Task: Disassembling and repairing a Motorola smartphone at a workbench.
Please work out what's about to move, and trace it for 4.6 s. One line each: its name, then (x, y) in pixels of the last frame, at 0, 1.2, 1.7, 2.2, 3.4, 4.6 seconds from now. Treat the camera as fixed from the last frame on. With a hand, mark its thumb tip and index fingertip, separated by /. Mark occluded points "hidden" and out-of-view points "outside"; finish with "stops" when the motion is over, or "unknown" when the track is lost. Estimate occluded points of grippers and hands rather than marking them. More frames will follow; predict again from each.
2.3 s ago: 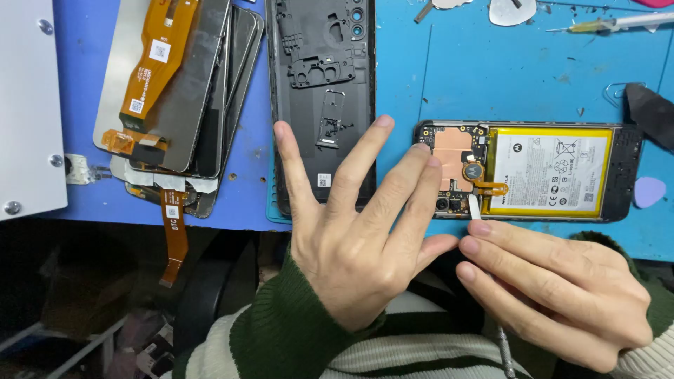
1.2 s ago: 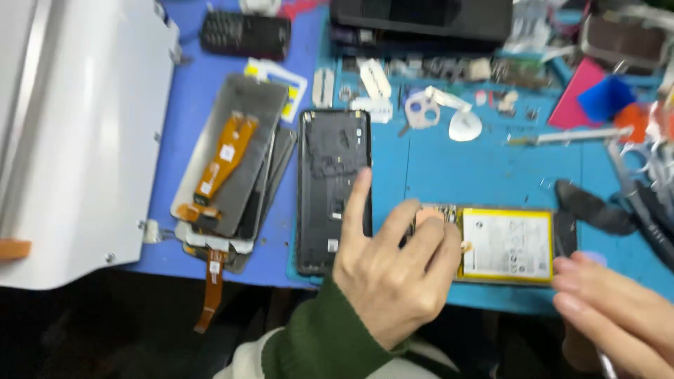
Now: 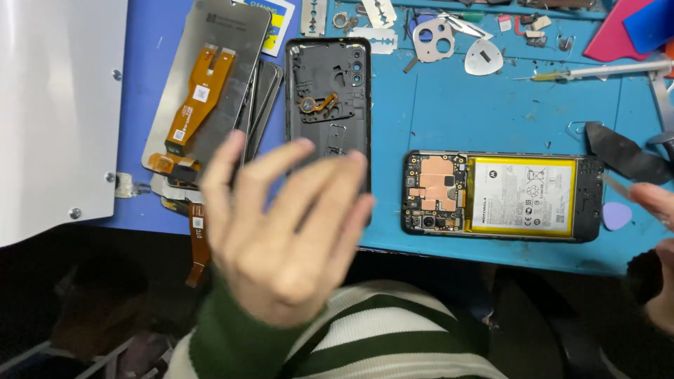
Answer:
silver metal pry tool: (648, 205) (434, 194) (441, 197) (564, 226) (673, 250) outside
left hand: (374, 186)/(356, 158) (444, 227)/(431, 178) (449, 229)/(431, 182) (468, 242)/(432, 180) (488, 247)/(449, 143) (480, 203)/(439, 136)
right hand: (666, 231)/(640, 185) (467, 251)/(427, 219) (493, 270)/(446, 228) (576, 270)/(574, 223) (527, 251)/(531, 198) (589, 241)/(585, 186)

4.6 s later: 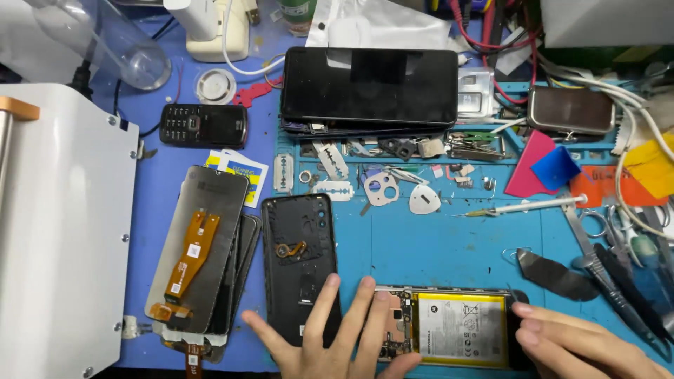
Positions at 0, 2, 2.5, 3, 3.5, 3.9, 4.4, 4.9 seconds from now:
silver metal pry tool: (527, 353) (642, 272) outside (609, 273) stops
dark precision screwdriver: (618, 297) (618, 297) (618, 297) (618, 297) (660, 277) outside outside outside
left hand: (424, 351)/(387, 290) outside/(423, 374) outside/(424, 368) outside/(428, 366) outside/(431, 365) (437, 371)/(432, 356) (436, 365)/(434, 354) (439, 368)/(439, 355)
right hand: (537, 372)/(512, 326) (658, 355)/(639, 246) outside outside (643, 248)/(647, 241) outside/(669, 318) outside/(656, 322) outside

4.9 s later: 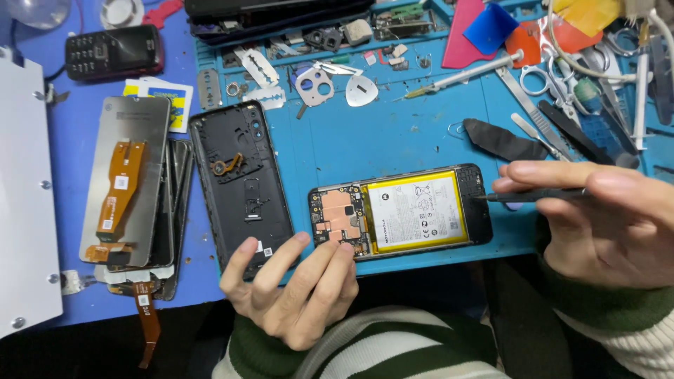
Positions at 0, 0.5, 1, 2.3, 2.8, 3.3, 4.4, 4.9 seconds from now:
dark precision screwdriver: (563, 194) (519, 175) (514, 207) (519, 172) (526, 172) (538, 189) (549, 167) (572, 181)
left hand: (347, 260)/(348, 250) (521, 215)/(486, 155) (520, 229)/(500, 174) (556, 238)/(528, 267) outside/(636, 320) outside (434, 252)/(446, 236) (439, 243)/(429, 226)
right hand: (559, 205)/(601, 180) (492, 200)/(513, 158) (510, 222)/(529, 179) (540, 208)/(559, 134) (555, 174)/(561, 140) (556, 191)/(571, 157) (555, 203)/(556, 121) (563, 209)/(571, 159)

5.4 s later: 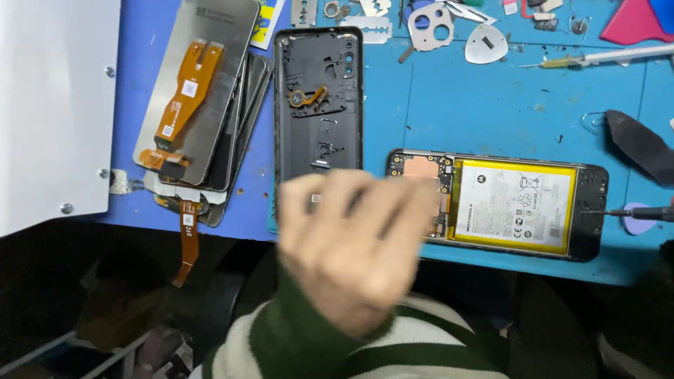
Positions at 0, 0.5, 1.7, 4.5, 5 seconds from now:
dark precision screwdriver: outside outside outside outside (672, 228)
left hand: (419, 178)/(427, 193) (335, 148)/(354, 139) outside unknown

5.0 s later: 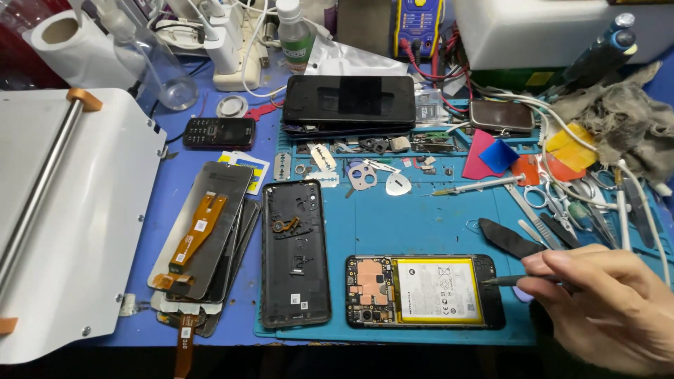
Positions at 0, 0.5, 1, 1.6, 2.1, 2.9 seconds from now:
dark precision screwdriver: (532, 281) (535, 290) (527, 276) (546, 270) stops
right hand: (526, 278)/(550, 249) (533, 282)/(545, 262) (522, 254)/(523, 237) (552, 265)/(564, 237) (578, 263)/(578, 226) (577, 277)/(572, 233)

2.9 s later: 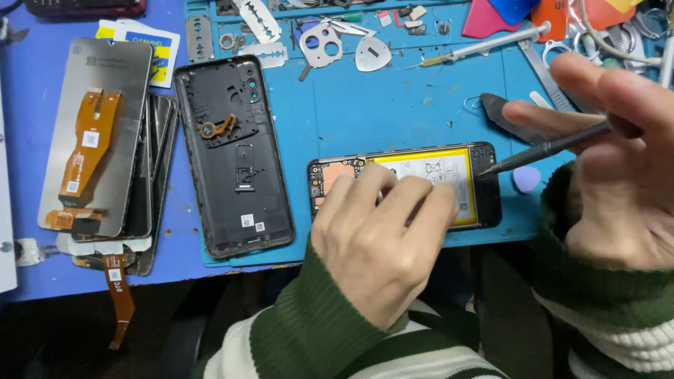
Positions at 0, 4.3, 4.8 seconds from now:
dark precision screwdriver: (558, 145) (582, 185) (579, 185)

